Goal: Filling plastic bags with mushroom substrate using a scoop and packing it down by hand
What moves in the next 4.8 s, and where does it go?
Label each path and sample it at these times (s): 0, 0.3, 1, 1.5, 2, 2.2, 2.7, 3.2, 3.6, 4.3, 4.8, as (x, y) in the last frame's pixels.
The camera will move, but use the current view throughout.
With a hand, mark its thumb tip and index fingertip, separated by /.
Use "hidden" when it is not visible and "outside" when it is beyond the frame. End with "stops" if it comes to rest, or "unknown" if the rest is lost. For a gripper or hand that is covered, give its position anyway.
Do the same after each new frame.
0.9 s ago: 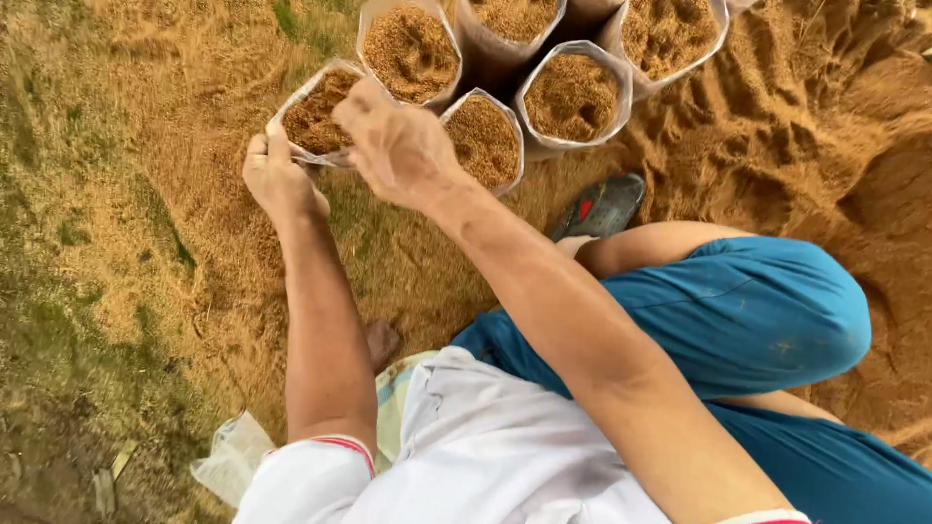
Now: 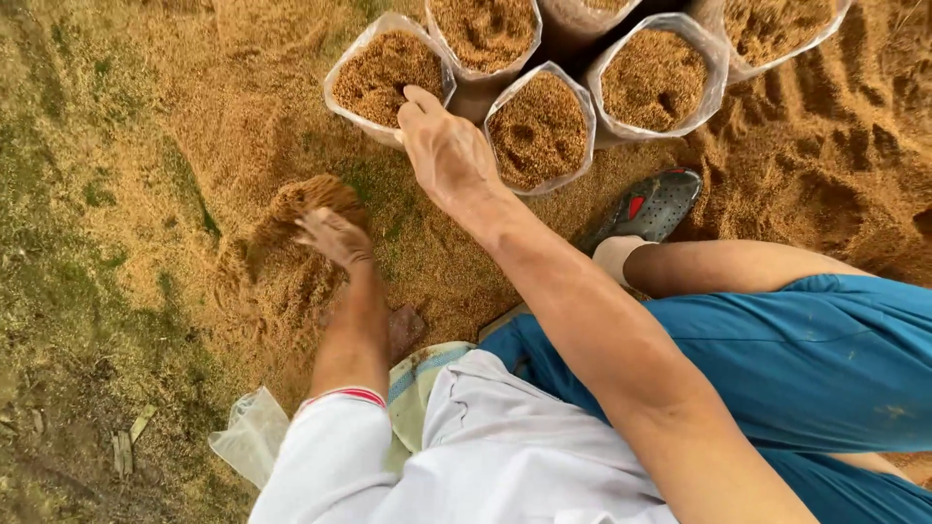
open plastic bag filled with brown substrate: (387, 83) (391, 73) (385, 69) (384, 83) (399, 97) (409, 101) (412, 99) (418, 89) (501, 136) hidden hidden
left hand: (322, 210)/(301, 204) (385, 174)/(355, 166) (473, 195)/(436, 169) (463, 136)/(418, 117) (352, 99)/(353, 53) (356, 89)/(339, 76) (367, 68)/(348, 39) (365, 71)/(340, 47) (395, 46)/(339, 43) outside outside
right hand: (412, 119)/(417, 133) (419, 114)/(422, 133) (403, 120)/(402, 125) (405, 130)/(395, 125) (407, 158)/(402, 166) (423, 162)/(416, 174) (426, 159)/(418, 168) (427, 143)/(425, 150) (545, 89)/outside outside (764, 454)/(768, 457)

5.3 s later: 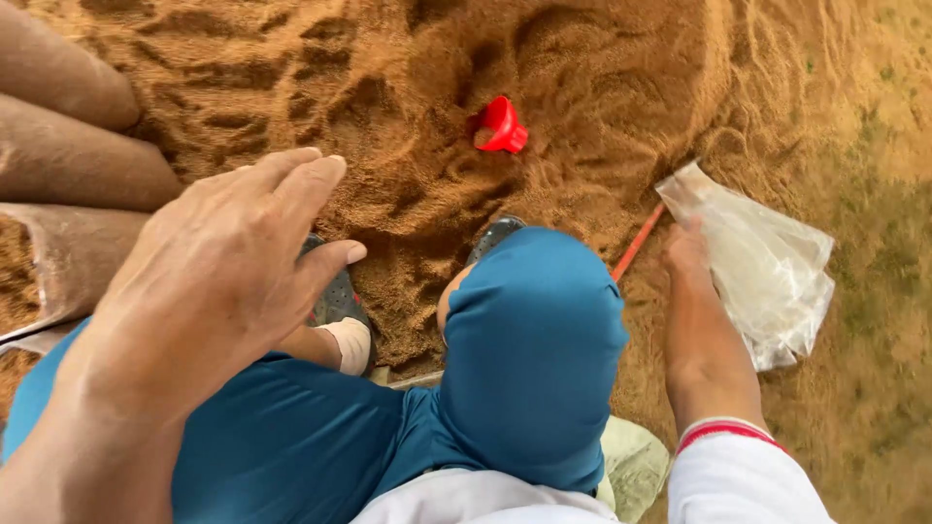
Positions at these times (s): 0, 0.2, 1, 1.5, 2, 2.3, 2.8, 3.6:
empty clear plastic bag: (757, 266) (750, 270) outside outside outside outside outside outside
left hand: (353, 254)/(326, 197) (356, 245)/(330, 162) (368, 9)/outside outside outside outside outside outside
right hand: (668, 256)/(670, 237) (709, 207)/(704, 212) outside outside outside outside outside outside

